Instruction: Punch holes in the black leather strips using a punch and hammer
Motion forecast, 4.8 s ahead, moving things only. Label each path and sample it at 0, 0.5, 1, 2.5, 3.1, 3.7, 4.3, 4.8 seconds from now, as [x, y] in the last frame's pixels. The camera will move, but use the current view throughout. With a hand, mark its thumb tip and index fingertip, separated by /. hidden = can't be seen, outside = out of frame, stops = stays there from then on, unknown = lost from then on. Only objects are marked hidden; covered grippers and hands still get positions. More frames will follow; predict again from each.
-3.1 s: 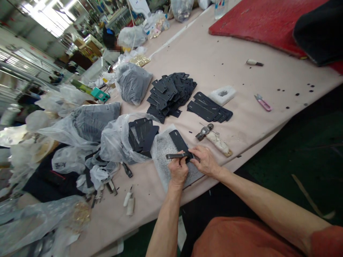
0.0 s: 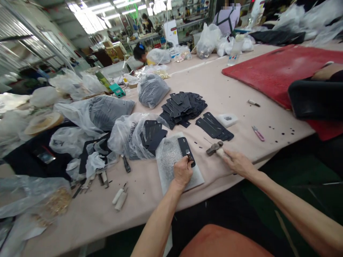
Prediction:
metal hole punch: [188, 156] [176, 156] [172, 156] [185, 161] [181, 163] [156, 159] stops
black leather strip: [186, 151] [186, 151] [186, 152] [195, 160] [191, 160] [177, 127] hidden hidden
left hand: [189, 163]/[190, 161] [184, 159]/[185, 158] [181, 159]/[182, 161] [190, 167]/[192, 166] [186, 167]/[189, 166] [165, 159]/[165, 162] stops
right hand: [224, 158]/[222, 151] [197, 163]/[194, 160] [191, 165]/[190, 158] [267, 204]/[263, 201] [198, 166]/[199, 165] [185, 128]/[183, 128] [210, 130]/[211, 127] [209, 131]/[209, 129]

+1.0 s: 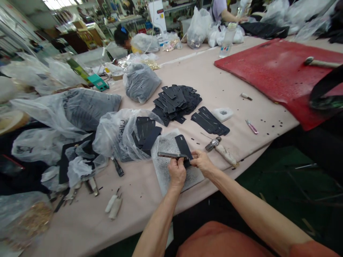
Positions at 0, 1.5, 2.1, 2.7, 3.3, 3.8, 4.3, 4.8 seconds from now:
metal hole punch: [169, 155] [183, 159] [180, 161] [153, 160] [155, 160] stops
black leather strip: [184, 150] [194, 157] [190, 157] [173, 124] hidden hidden hidden hidden
left hand: [180, 157]/[181, 158] [189, 164]/[191, 164] [186, 165]/[188, 164] [163, 159]/[162, 162] stops
right hand: [191, 163]/[189, 155] [261, 192]/[257, 189] [197, 162]/[197, 161] [182, 124]/[180, 124] [207, 125]/[208, 121] [206, 126]/[205, 123] [195, 126]/[195, 121] [193, 127]/[188, 122]

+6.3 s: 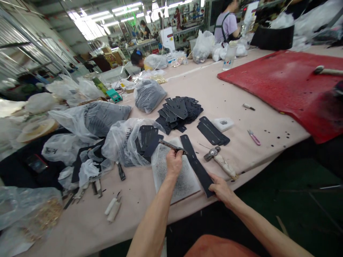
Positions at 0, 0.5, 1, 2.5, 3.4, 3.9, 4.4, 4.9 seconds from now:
metal hole punch: [171, 146] [189, 139] [169, 155] [175, 161] [176, 162] [180, 160] [179, 159] [182, 158]
black leather strip: [202, 176] [216, 187] [193, 180] [192, 182] stops
left hand: [181, 151]/[182, 152] [193, 146]/[193, 147] [176, 159]/[177, 160] [182, 163]/[183, 161] [183, 162]/[184, 160] [184, 162]/[185, 159] [184, 162]/[185, 160] [184, 164]/[185, 163]
right hand: [212, 189]/[202, 174] [224, 200]/[217, 180] [198, 193]/[198, 179] [190, 170]/[189, 164] [191, 170]/[190, 162] [192, 170]/[190, 162] [196, 171]/[194, 161] unknown

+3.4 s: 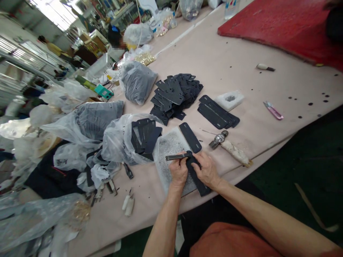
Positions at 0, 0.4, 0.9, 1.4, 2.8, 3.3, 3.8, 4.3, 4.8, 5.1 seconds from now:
metal hole punch: [176, 157] [180, 154] [179, 153] [182, 151] [186, 150] [184, 151] [180, 152] [169, 158] [176, 159] [174, 163]
hammer with wrapped handle: [228, 146] [228, 146] [228, 146] hidden hidden [224, 159] [229, 162] stops
left hand: [184, 157]/[185, 154] [185, 156]/[187, 152] [185, 156]/[187, 153] [186, 158]/[187, 156] [186, 158]/[187, 157] [185, 158]/[187, 157] [183, 157]/[184, 156] [178, 162]/[180, 162] [184, 164]/[186, 162] [185, 166]/[187, 162]

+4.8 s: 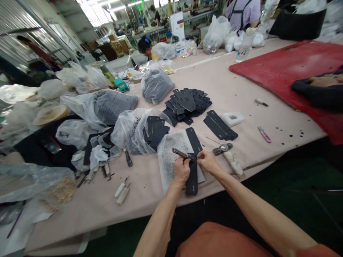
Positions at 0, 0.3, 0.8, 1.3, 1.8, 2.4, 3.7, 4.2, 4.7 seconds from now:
metal hole punch: [181, 153] [180, 156] [187, 157] [188, 157] [186, 156] [188, 157] [188, 155] hidden hidden
black leather strip: [192, 175] [192, 175] [194, 174] [195, 175] [193, 174] [194, 176] [196, 171] [195, 165] [194, 160]
right hand: [198, 161]/[197, 158] [198, 161]/[198, 158] [203, 162]/[199, 155] [201, 160]/[198, 158] [200, 163]/[195, 154] [198, 160]/[194, 152] [243, 189]/[245, 196] [296, 137]/[276, 132] [210, 147]/[208, 146]

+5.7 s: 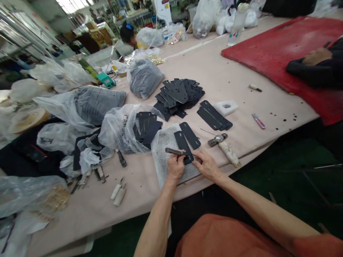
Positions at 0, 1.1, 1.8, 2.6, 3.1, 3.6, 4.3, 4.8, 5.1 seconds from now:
metal hole punch: [175, 151] [177, 156] [184, 154] [188, 152] [186, 152] [187, 156] [180, 152] [170, 153] [170, 153]
hammer with wrapped handle: [225, 147] [225, 147] [226, 147] [215, 138] [200, 162] [218, 154] [227, 149] stops
right hand: [194, 162]/[192, 154] [194, 162]/[192, 157] [225, 155]/[229, 147] [219, 155]/[213, 124] [214, 157]/[199, 132] unknown

